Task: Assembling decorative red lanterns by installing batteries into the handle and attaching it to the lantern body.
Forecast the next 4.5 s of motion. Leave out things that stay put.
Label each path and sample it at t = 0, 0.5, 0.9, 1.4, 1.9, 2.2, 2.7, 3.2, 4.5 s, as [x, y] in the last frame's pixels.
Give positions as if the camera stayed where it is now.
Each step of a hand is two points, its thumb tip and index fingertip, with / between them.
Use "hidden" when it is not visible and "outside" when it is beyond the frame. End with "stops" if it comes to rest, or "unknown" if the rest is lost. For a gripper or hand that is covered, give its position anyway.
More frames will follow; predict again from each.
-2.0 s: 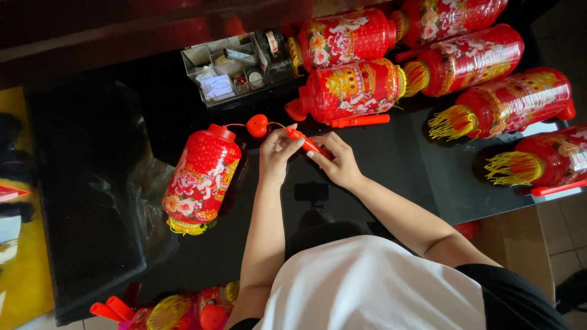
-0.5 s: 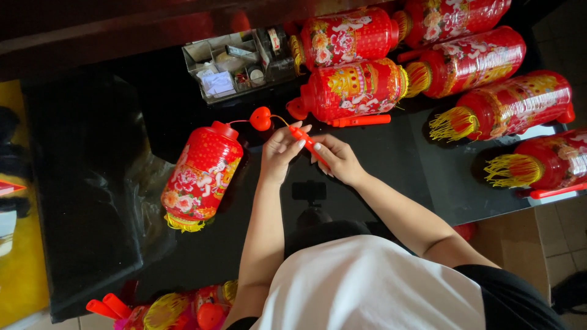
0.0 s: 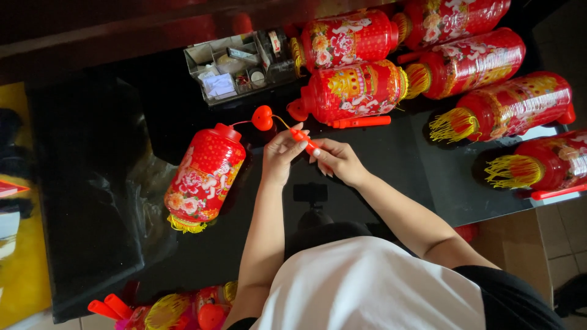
red lantern with yellow tassel: [205, 178] [205, 178] [205, 178] [205, 178] [227, 183] [234, 173] [275, 185] [288, 188] [285, 188]
red plastic lantern handle: [310, 146] [316, 152] [310, 144] [312, 151] [335, 170] [347, 161] [353, 150] [337, 160] [337, 169]
left hand: [309, 143]/[301, 125] [307, 142]/[303, 124] [306, 142]/[301, 125] [314, 156]/[309, 137] [325, 210]/[310, 155] [261, 200]/[223, 150] [282, 195]/[261, 170] [259, 190]/[280, 172] [265, 203]/[283, 173]
right hand: [313, 149]/[306, 146] [319, 144]/[308, 148] [313, 150]/[309, 143] [318, 160]/[317, 152] [342, 163]/[330, 176] [350, 153]/[337, 163] [359, 136]/[344, 143] [342, 152]/[329, 161] [340, 158]/[326, 162]

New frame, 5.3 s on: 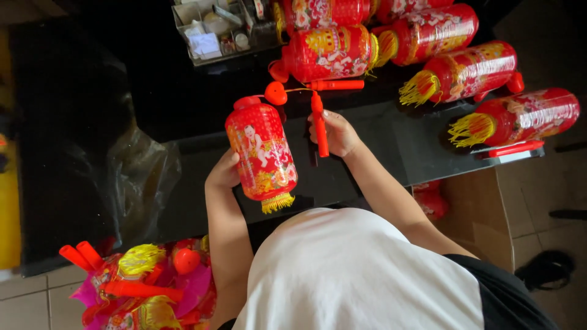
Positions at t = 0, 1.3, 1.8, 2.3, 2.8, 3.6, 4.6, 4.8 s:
red lantern with yellow tassel: [260, 152] [249, 111] [250, 112] [249, 105] [255, 104] [266, 94] [226, 125] [216, 130]
red plastic lantern handle: [319, 126] [314, 103] [307, 84] [317, 87] [314, 90] [304, 75] [305, 109] [301, 106]
left hand: [240, 155]/[259, 139] [222, 106]/[249, 93] [223, 110]/[248, 94] [221, 107]/[247, 87] [234, 104]/[252, 85] [275, 110]/[240, 74] [236, 125]/[189, 119] [221, 124]/[175, 111]
right hand: [322, 113]/[310, 117] [315, 91]/[304, 94] [314, 73]/[295, 80] [319, 70]/[302, 80] [314, 75]/[302, 78] [309, 92]/[304, 79] [305, 104]/[294, 101] [301, 102]/[291, 106]

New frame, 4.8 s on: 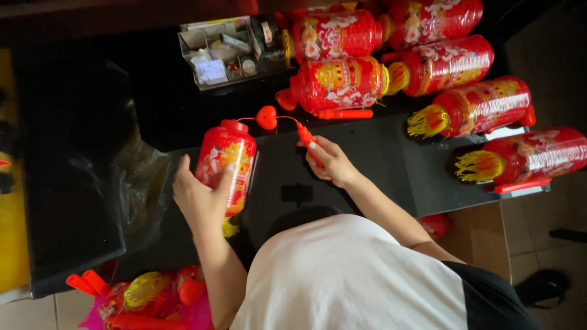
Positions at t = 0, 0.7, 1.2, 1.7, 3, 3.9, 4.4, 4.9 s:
red lantern with yellow tassel: [226, 171] [217, 160] stops
red plastic lantern handle: [310, 146] [309, 147] [298, 140] [303, 137] [305, 146] [281, 170] [281, 147] [286, 161]
left hand: [230, 170]/[185, 156] [303, 140]/[309, 130] [281, 134]/[283, 126] [281, 132]/[283, 126] [270, 123]/[280, 124] [271, 125]/[280, 125] [280, 129]/[290, 132] [281, 134]/[293, 136]
right hand: [311, 142]/[301, 145] [306, 150]/[306, 158] [304, 149]/[304, 137] [313, 145]/[318, 135] [307, 154]/[312, 145] [284, 187]/[276, 178] [273, 162]/[281, 154] [284, 176]/[287, 169]

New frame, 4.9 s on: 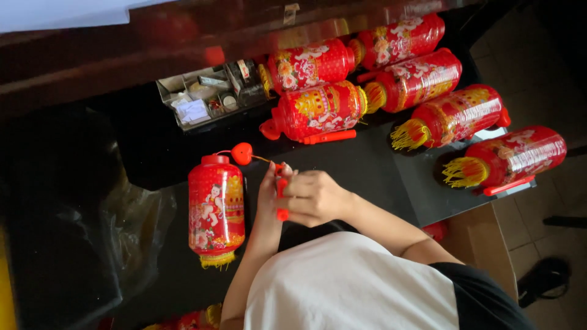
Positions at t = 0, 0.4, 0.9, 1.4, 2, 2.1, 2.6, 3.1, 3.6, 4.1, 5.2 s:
red plastic lantern handle: [282, 199] [283, 211] [289, 205] [321, 184] [295, 180] [294, 179] [278, 161] [310, 194] [298, 185] [301, 188] [298, 182]
pair of blue and white batteries: hidden hidden [278, 174] [277, 186] [286, 185] [284, 183] [281, 147] [280, 154] stops
left hand: [272, 162]/[284, 164] [265, 164]/[275, 162] [269, 160]/[278, 160] [260, 161]/[271, 158] [269, 169]/[278, 162] [265, 167]/[275, 161] [266, 170]/[266, 167] [275, 170]/[277, 167] [280, 169]/[279, 166] [282, 175]/[278, 167] [283, 177]/[276, 163]
right hand: [282, 216]/[283, 206] [286, 229]/[287, 220] [296, 224]/[284, 214] [310, 190]/[312, 175] [289, 195]/[286, 173] [287, 190]/[283, 169] [281, 166]/[276, 145] [303, 202]/[303, 188] [302, 195]/[300, 193] [304, 196]/[311, 189] [301, 190]/[306, 180]

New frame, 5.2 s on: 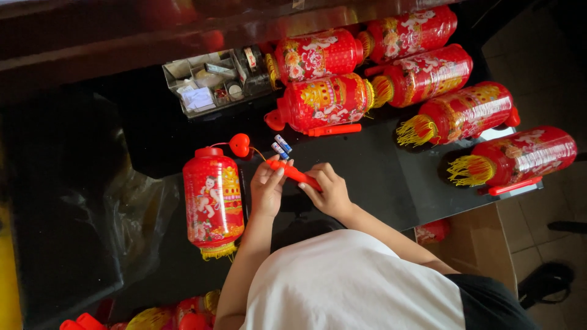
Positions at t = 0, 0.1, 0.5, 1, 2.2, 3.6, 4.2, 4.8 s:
red lantern with yellow tassel: [213, 201] [213, 201] [213, 201] [213, 201] [213, 201] [259, 195] [280, 206] [303, 199]
red plastic lantern handle: [298, 176] [297, 176] [293, 174] [295, 174] [303, 173] [313, 180] [314, 179] [326, 164]
left hand: [283, 170]/[277, 156] [283, 170]/[277, 157] [284, 170]/[278, 158] [291, 174]/[283, 161] [301, 178]/[289, 160] [265, 220]/[253, 185] [288, 214]/[258, 179] [295, 207]/[283, 172]
right hand: [301, 184]/[306, 174] [301, 182]/[305, 176] [305, 182]/[306, 177] [307, 177]/[306, 187] [311, 172]/[298, 180] [315, 182]/[303, 183] [324, 210]/[313, 188] [329, 177]/[318, 170]

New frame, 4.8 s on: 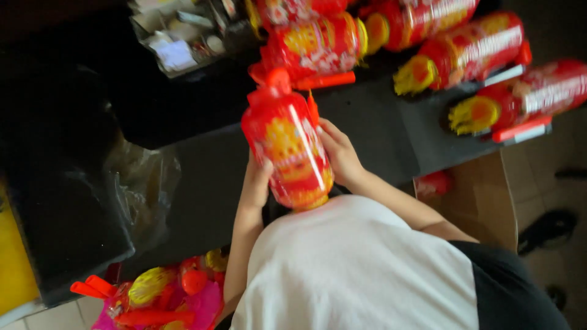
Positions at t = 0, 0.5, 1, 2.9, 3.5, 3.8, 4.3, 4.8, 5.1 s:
red lantern with yellow tassel: [287, 148] [364, 174] [462, 214] hidden hidden hidden hidden hidden hidden
red lantern with yellow tassel: [314, 46] [314, 46] hidden [373, 101] [338, 94] [307, 129] [305, 127] [305, 127] [315, 139]
red plastic lantern handle: [327, 81] hidden hidden hidden [280, 150] [252, 145] [239, 146] [258, 128] [263, 145]
left hand: [280, 159]/[267, 125] [345, 177]/[348, 164] [426, 206]/[428, 180] [327, 136]/[322, 73] [286, 154]/[281, 140] [244, 150]/[260, 143] [226, 144]/[245, 134] [270, 147]/[261, 133] [279, 172]/[271, 177]
right hand: [317, 128]/[306, 121] [400, 187]/[376, 159] [494, 228]/[477, 201] [366, 148]/[415, 79] [337, 142]/[359, 67] [292, 171]/[311, 103] [292, 167]/[312, 108] [302, 152]/[324, 95] [310, 128]/[333, 119]

